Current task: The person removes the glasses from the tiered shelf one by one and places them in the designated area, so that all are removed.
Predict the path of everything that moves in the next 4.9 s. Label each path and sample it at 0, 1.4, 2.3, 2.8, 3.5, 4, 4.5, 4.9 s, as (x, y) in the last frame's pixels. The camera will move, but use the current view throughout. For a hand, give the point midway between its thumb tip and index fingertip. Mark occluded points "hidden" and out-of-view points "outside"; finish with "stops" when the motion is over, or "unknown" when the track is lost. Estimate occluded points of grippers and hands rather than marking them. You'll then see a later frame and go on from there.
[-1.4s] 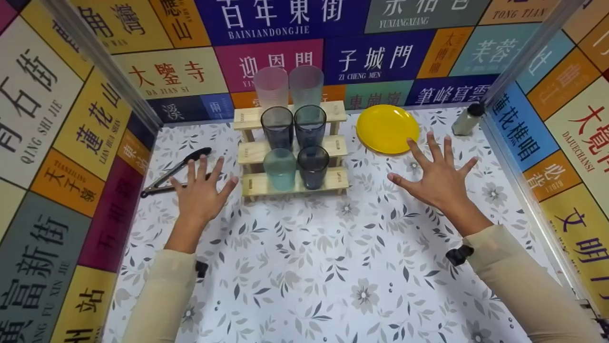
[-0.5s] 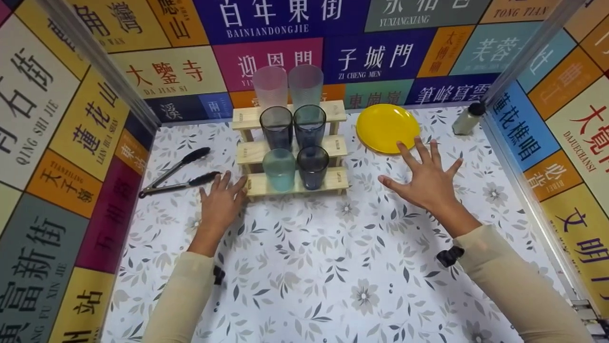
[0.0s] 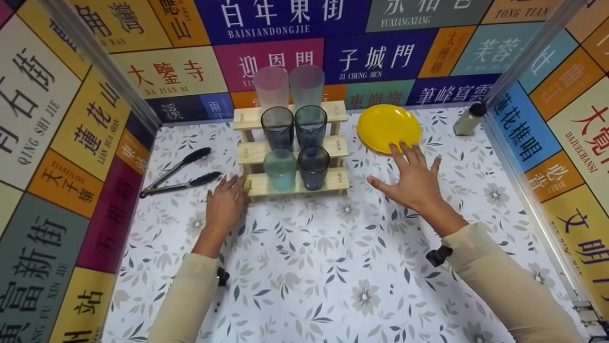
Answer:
dark translucent glass: (313, 167) (313, 167) (314, 167) (314, 167) (315, 167) (327, 164) (351, 162) (371, 159)
right hand: (387, 157) (324, 163) (316, 161) (315, 160) (315, 158) (328, 155) (352, 155) (371, 151)

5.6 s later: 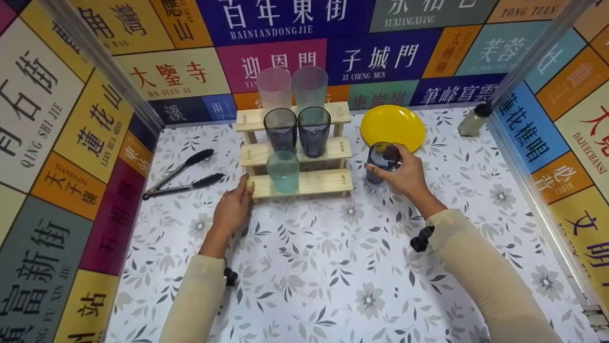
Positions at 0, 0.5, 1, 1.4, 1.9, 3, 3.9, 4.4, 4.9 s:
right hand: (383, 153) (386, 153) (387, 153) (390, 146) (381, 141) (316, 167) (290, 164) stops

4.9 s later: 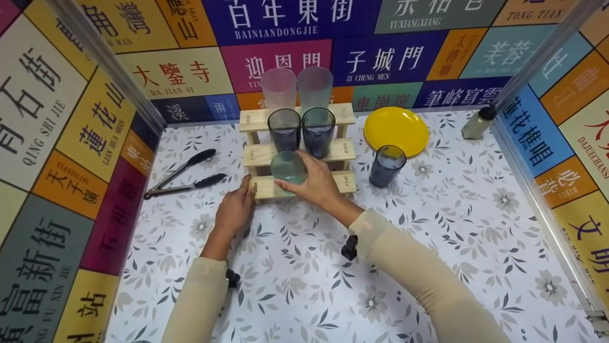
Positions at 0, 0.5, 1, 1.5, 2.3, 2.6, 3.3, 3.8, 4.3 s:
teal frosted glass: (288, 171) (296, 170) (309, 171) (330, 173) (374, 182) (393, 182) (422, 174) (418, 168) (418, 166)
right hand: (291, 163) (297, 162) (311, 164) (334, 165) (378, 175) (397, 175) (426, 165) (422, 158) (429, 151)

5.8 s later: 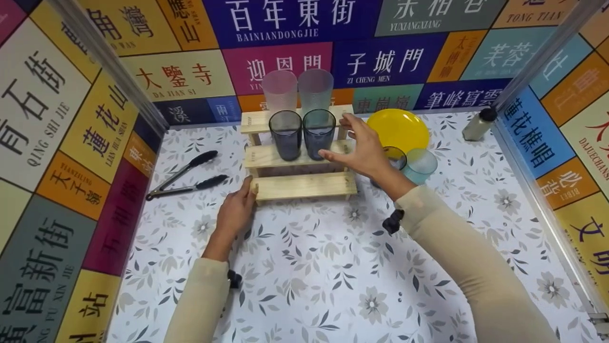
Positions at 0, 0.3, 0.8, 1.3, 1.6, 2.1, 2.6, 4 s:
dark translucent glass: (319, 133) (319, 133) (319, 133) (321, 134) (327, 134) (342, 136) (360, 136) (420, 134)
right hand: (337, 130) (323, 127) (319, 122) (320, 122) (326, 123) (341, 124) (360, 125) (421, 120)

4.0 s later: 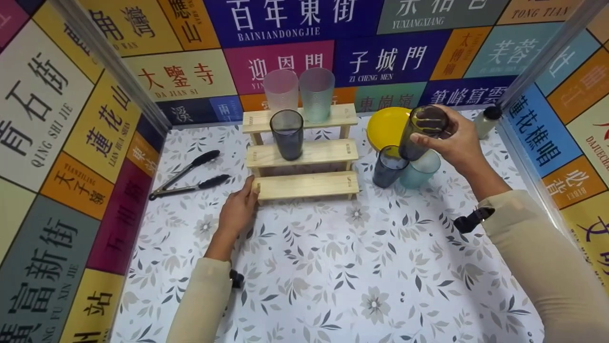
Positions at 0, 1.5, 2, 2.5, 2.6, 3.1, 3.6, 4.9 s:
dark translucent glass: (422, 132) (467, 132) (460, 148) (454, 160) stops
right hand: (424, 119) (470, 120) (462, 135) (455, 147) (454, 148) (453, 151) (455, 150) (415, 122)

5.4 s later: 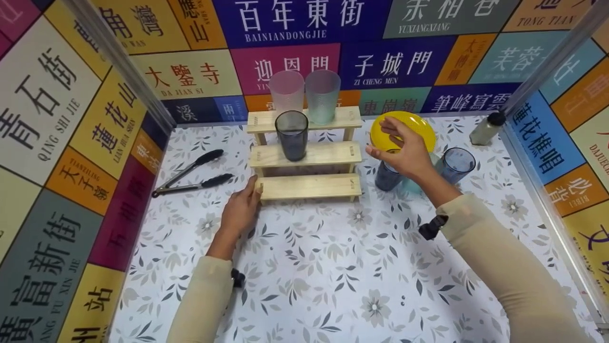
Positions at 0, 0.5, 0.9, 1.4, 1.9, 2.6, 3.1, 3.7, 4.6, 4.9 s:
dark translucent glass: (292, 135) (292, 135) (292, 135) (292, 135) (293, 135) (293, 135) (292, 135) (296, 133) (316, 143) (326, 146)
right hand: (382, 128) (351, 131) (326, 131) (304, 129) (296, 125) (292, 121) (290, 121) (294, 120) (313, 132) (324, 136)

